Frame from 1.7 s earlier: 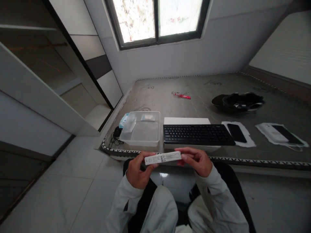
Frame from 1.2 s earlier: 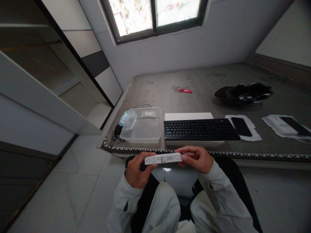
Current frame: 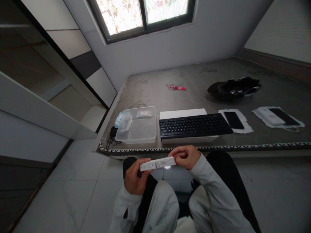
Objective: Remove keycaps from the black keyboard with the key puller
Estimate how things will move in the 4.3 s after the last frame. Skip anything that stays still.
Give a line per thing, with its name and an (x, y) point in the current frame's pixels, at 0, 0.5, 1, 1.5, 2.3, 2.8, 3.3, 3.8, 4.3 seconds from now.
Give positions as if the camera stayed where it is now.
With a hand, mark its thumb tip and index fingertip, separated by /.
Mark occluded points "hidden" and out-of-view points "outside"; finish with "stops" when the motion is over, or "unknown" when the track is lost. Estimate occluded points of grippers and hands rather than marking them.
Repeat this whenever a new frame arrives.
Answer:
small white carton: (157, 164) (155, 164) (157, 165) (157, 165) (156, 159) (161, 159) (162, 157) (161, 158) (161, 156)
left hand: (150, 168)/(149, 161) (148, 168)/(146, 161) (149, 170)/(148, 162) (149, 170)/(149, 163) (153, 166)/(151, 160) (156, 166)/(159, 158) (154, 165)/(156, 156) (153, 165)/(156, 153) (153, 162)/(158, 151)
right hand: (174, 160)/(168, 157) (172, 162)/(165, 157) (172, 164)/(167, 160) (171, 164)/(166, 160) (167, 156)/(165, 152) (170, 157)/(168, 158) (171, 155)/(167, 154) stops

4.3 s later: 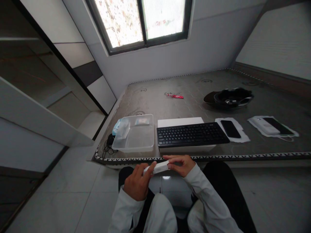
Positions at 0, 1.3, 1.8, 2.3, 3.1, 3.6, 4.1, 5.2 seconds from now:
small white carton: (157, 168) (152, 159) hidden hidden (109, 146) stops
black key puller tool: hidden (177, 149) (178, 149) (171, 150) (166, 154) (162, 158) (162, 160) (161, 165)
left hand: (150, 173)/(155, 162) (144, 168)/(146, 158) unknown
right hand: (167, 167)/(165, 165) (189, 147)/(191, 149) (188, 149)/(189, 148) (181, 149)/(183, 149) (180, 155)/(184, 156) (172, 164)/(171, 157) (168, 167)/(165, 160) (175, 154)/(173, 151)

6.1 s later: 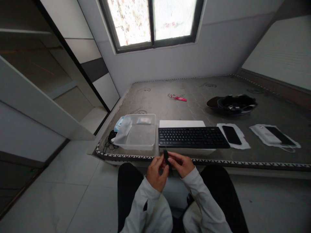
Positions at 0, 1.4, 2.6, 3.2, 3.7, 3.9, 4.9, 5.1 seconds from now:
black key puller tool: (167, 160) (167, 161) (170, 163) (176, 157) (181, 158) (181, 157) (182, 157) (184, 158)
left hand: (167, 165)/(168, 154) (162, 160)/(164, 157) (161, 162)/(159, 158) (164, 162)/(162, 158) (169, 164)/(166, 161) (169, 167)/(165, 162) (173, 171)/(171, 162) (174, 171)/(174, 162)
right hand: (169, 159)/(166, 153) (168, 161)/(163, 153) (170, 165)/(169, 158) (178, 156)/(173, 153) (179, 155)/(173, 157) (184, 149)/(177, 154) (184, 148)/(181, 154) (192, 147)/(185, 154)

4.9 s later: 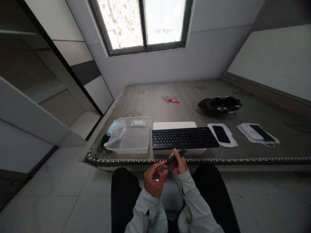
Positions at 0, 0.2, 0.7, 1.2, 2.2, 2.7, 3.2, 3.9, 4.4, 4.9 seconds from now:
black key puller tool: (174, 159) (176, 160) (177, 158) (180, 158) (201, 156) (219, 172) (226, 176) (227, 163) (224, 141) (213, 142)
black keyboard: (185, 138) (185, 138) (185, 138) (185, 138) (185, 138) (185, 138) (185, 138) (184, 138) (184, 139) (172, 139)
left hand: (166, 173)/(164, 164) (166, 173)/(166, 165) (167, 170)/(167, 168) (168, 173)/(168, 173) (164, 166)/(165, 167) unknown
right hand: (176, 149)/(174, 156) (183, 149)/(177, 156) (179, 151)/(176, 156) (181, 150)/(179, 156) (198, 150)/(195, 159) (223, 163)/(219, 172) (231, 167)/(225, 175) (231, 157)/(223, 158) (216, 141)/(217, 141) (202, 143)/(202, 142)

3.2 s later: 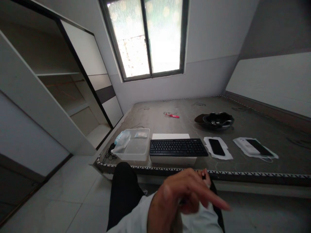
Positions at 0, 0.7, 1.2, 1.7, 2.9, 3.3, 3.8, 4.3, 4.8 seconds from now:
black key puller tool: (204, 176) (211, 169) (214, 151) (202, 151) (189, 136) (186, 135) (186, 135) (184, 135) (183, 134)
black keyboard: (178, 148) (177, 146) (179, 149) (167, 148) (154, 147) stops
left hand: (164, 193)/(192, 205) (152, 157)/(152, 154) (154, 152)/(151, 152) (139, 148)/(138, 149) (170, 153)/(171, 148) (170, 155)/(173, 148) stops
right hand: (206, 168)/(204, 177) (212, 162)/(208, 164) (206, 151)/(209, 152) (192, 151)/(194, 152) (188, 130)/(187, 137) (185, 128)/(185, 135) (184, 128)/(184, 134) (183, 128)/(184, 135) (179, 131)/(181, 136)

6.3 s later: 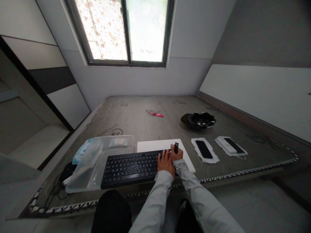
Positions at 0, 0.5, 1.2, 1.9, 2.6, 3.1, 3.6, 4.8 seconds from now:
black key puller tool: (176, 150) (191, 151) (183, 151) (186, 152) (176, 150) (180, 148) (185, 141) (181, 140)
left hand: (173, 163)/(172, 153) (174, 161)/(173, 152) (174, 161)/(172, 154) (171, 158)/(170, 154) (170, 157)/(167, 156) (172, 159)/(169, 154) stops
right hand: (171, 145)/(172, 152) (190, 143)/(187, 151) unknown

